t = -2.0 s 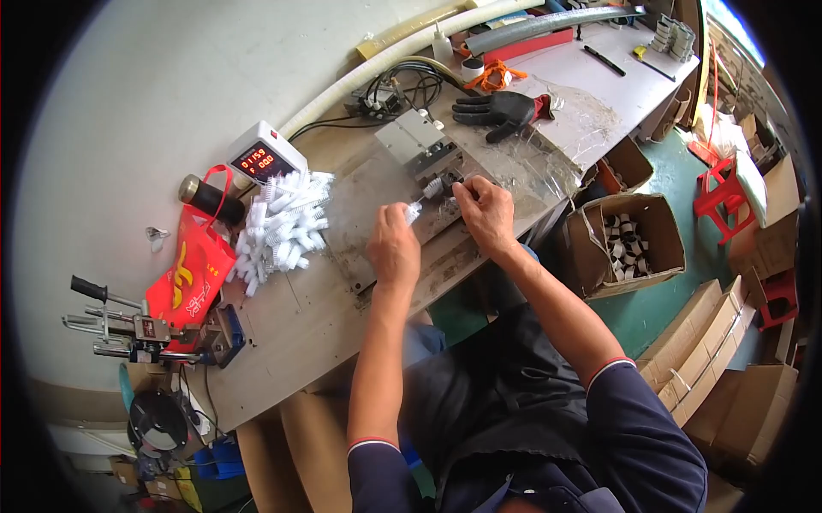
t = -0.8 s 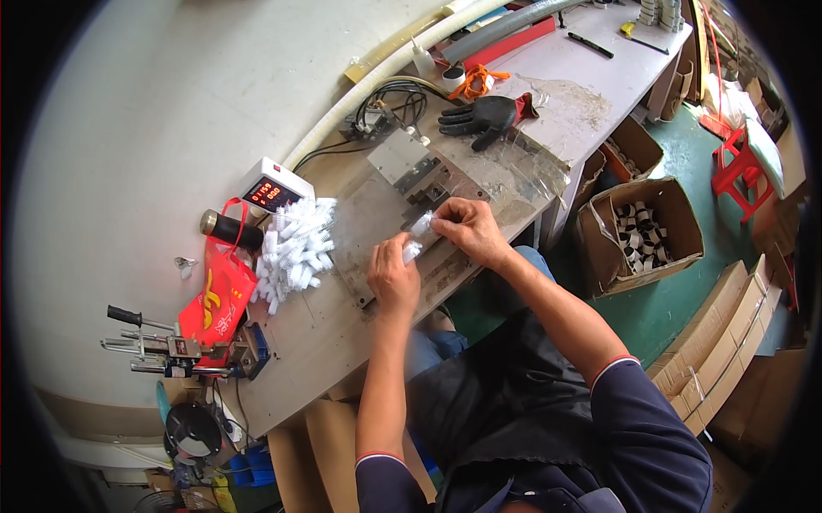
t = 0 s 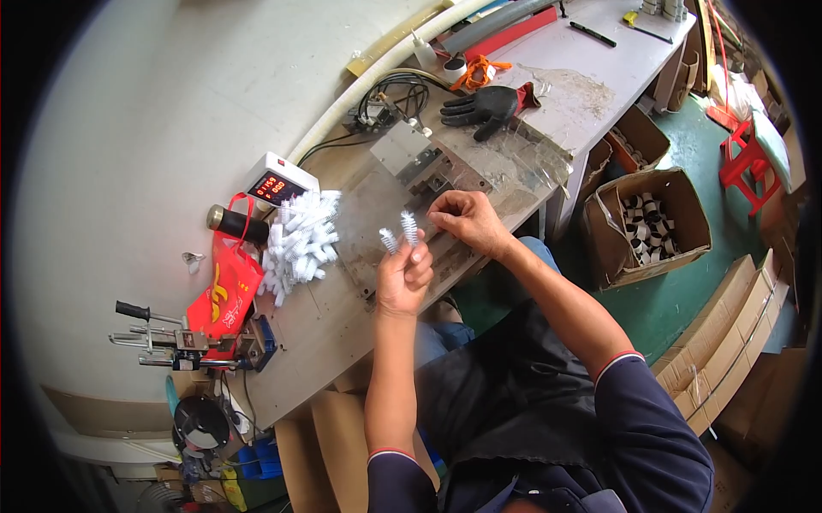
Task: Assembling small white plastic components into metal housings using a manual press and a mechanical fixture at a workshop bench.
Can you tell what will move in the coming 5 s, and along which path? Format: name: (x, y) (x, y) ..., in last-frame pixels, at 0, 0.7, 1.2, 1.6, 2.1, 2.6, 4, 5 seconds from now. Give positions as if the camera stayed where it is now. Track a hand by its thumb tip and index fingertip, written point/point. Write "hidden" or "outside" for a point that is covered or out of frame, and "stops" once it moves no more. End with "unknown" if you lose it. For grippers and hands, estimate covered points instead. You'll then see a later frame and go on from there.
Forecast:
small white bristle brush: (388, 240) (409, 244) (424, 241) (399, 260) (321, 342) (299, 381) hidden hidden
small white bristle brush: (410, 227) (420, 224) (430, 229) (406, 247) (326, 327) (299, 356) hidden hidden
large open cardboard box: (324, 455) (324, 455) (324, 455) (324, 455) (324, 455) (324, 455) (344, 492) (327, 484)
left hand: (405, 239)/(420, 233) (415, 236)/(409, 231) (429, 234)/(424, 227) (405, 256)/(400, 256) (325, 333)/(331, 335) (300, 369)/(304, 362) (364, 511)/outside (328, 485)/(329, 484)
right hand: (434, 218)/(432, 217) (428, 222)/(431, 222) (433, 213)/(437, 223) (408, 231)/(419, 241) (323, 317)/(330, 324) (371, 282)/(369, 283) (371, 285)/(367, 284) (373, 291)/(368, 291)

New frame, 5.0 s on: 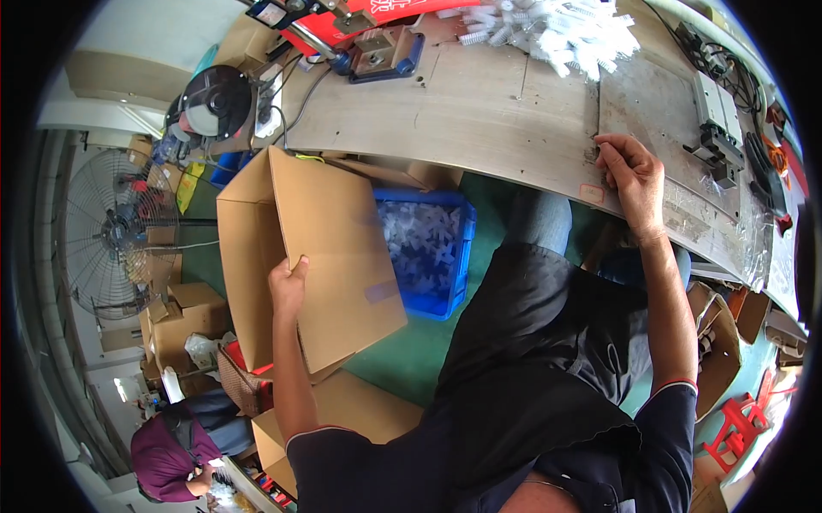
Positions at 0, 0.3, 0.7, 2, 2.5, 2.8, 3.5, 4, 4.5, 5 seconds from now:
large open cardboard box: (304, 259) (297, 266) (290, 262) (322, 234) stops
small white bristle brush: hidden hidden hidden hidden hidden (680, 182) (709, 171) (708, 169) (708, 165) (703, 158)
left hand: (301, 258)/(302, 257) (296, 262)/(296, 259) (294, 253)/(276, 241) (510, 72)/(506, 68) (636, 161)/(636, 156) (689, 187)/(692, 178) (653, 114)/(652, 110) (648, 108)/(645, 101) (674, 137)/(672, 129) (676, 149)/(682, 146)
right hand: (604, 148)/(595, 141) (602, 146)/(594, 139) (608, 147)/(600, 140) (656, 169)/(654, 164) (659, 181)/(664, 178) (687, 220)/(685, 219) (709, 191)/(707, 198) (707, 189)/(706, 194) (711, 182)/(708, 193) (716, 184)/(712, 188)

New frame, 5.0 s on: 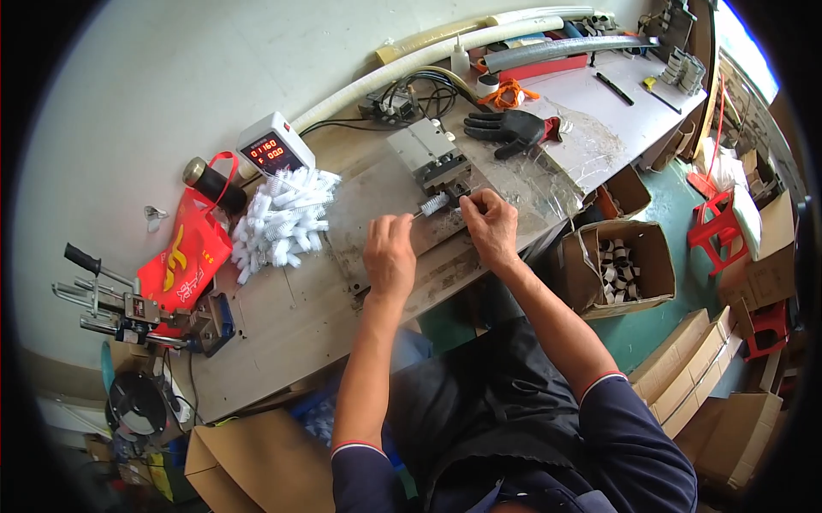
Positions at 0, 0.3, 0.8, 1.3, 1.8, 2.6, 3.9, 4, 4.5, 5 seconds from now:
small white bristle brush: (434, 204) (435, 201) (458, 201) (445, 218) (430, 222) (209, 338) (205, 316) stops
left hand: (411, 224)/(411, 219) (405, 225)/(404, 223) (425, 254)/(435, 247) (441, 233)/(437, 223) (428, 233)/(435, 234) (214, 345)/(214, 339) (208, 323)/(212, 321) stops
right hand: (464, 202)/(468, 205) (459, 204)/(456, 203) (456, 204)/(453, 209) (448, 222)/(451, 226) (441, 231)/(437, 218) (394, 222)/(393, 222) (79, 230)/(90, 221) (97, 212)/(108, 208) (175, 228)/(193, 221) (198, 242)/(213, 243)

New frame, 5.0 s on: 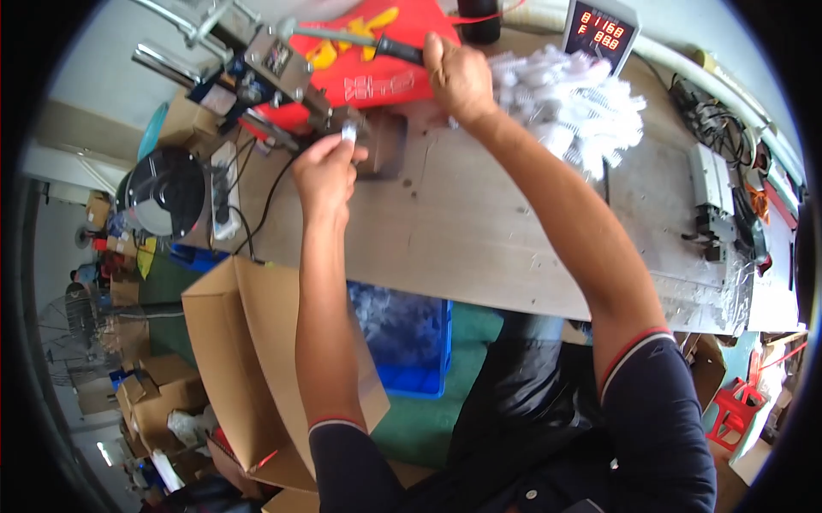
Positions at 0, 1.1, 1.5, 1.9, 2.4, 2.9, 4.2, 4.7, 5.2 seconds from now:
small white bristle brush: (349, 133) (345, 135) (341, 140) (391, 175) (509, 178) hidden (476, 179) (630, 277) (657, 244)
small white bristle brush: hidden hidden hidden hidden hidden hidden hidden (674, 237) (693, 257)
left hand: (351, 141)/(354, 139) (345, 145)/(351, 140) (338, 154)/(342, 148) (394, 183)/(401, 178) (519, 181)/(501, 170) (525, 140)/(513, 130) (500, 178)/(497, 179) (649, 283)/(644, 285) (677, 250)/(667, 245)
right hand: (422, 39)/(433, 54) (422, 38)/(429, 57) outside/(458, 7) (612, 181)/(611, 177) (644, 246)/(647, 243) (641, 246)/(644, 244) (641, 243)/(643, 242) (665, 264)/(653, 261) (690, 287)/(686, 283)

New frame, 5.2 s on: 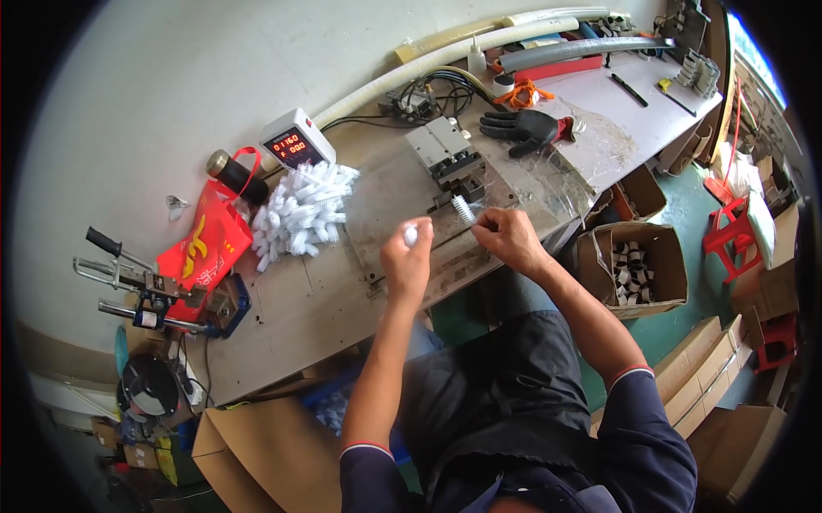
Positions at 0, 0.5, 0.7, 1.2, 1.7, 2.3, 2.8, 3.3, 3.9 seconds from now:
small white bristle brush: (411, 235) (413, 206) (380, 218) (401, 215) (401, 213) (411, 216) (444, 218) (426, 230) (455, 238)
small white bristle brush: (462, 209) (471, 208) (469, 200) (471, 195) (472, 194) (462, 195) (459, 195) (460, 202) (469, 215)
left hand: (429, 223)/(429, 225) (428, 197)/(428, 197) (389, 203)/(388, 200) (405, 201)/(402, 197) (404, 203)/(399, 198) (414, 212)/(412, 204) (438, 219)/(437, 208) (424, 225)/(426, 214) (455, 232)/(457, 220)
right hand: (478, 231)/(481, 231) (484, 228)/(487, 230) (482, 217)/(484, 217) (479, 210)/(486, 213) (482, 209)/(487, 211) (474, 206)/(486, 212) (478, 211)/(488, 218) (480, 208)/(479, 196) (480, 211)/(475, 211)

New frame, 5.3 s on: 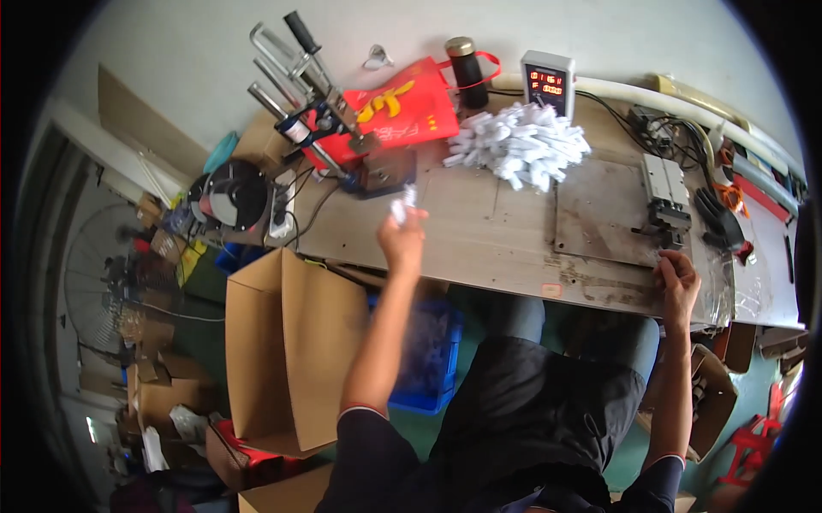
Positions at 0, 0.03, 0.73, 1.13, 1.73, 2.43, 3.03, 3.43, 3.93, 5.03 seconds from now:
small white bristle brush: (398, 212) (382, 210) (351, 198) (363, 194) (360, 195) (370, 183) (356, 198) (351, 206) (370, 187) (365, 181)
small white bristle brush: (410, 196) (392, 196) (354, 182) (364, 176) (363, 178) (376, 170) (360, 185) (356, 193) (381, 177) (378, 175)
manual lever press with blue base: (327, 122) (327, 122) (327, 122) (346, 130) (339, 133) (328, 133) (334, 133) stops
left hand: (417, 208)/(421, 207) (394, 205)/(399, 205) (359, 193)/(354, 184) (365, 187)/(363, 180) (364, 187)/(361, 178) (378, 180)/(381, 179) (363, 195)/(364, 191) (358, 204)/(359, 201) (378, 187)/(383, 186) (376, 182)/(379, 182)
right hand: (663, 256)/(659, 249) (660, 253)/(657, 246) (413, 153)/(414, 137) (392, 132)/(399, 124) (386, 146)/(376, 139) (384, 92)/(378, 88) (384, 170)/(390, 160) (389, 174)/(389, 159) (363, 40)/(373, 44) (409, 41)/(413, 50)

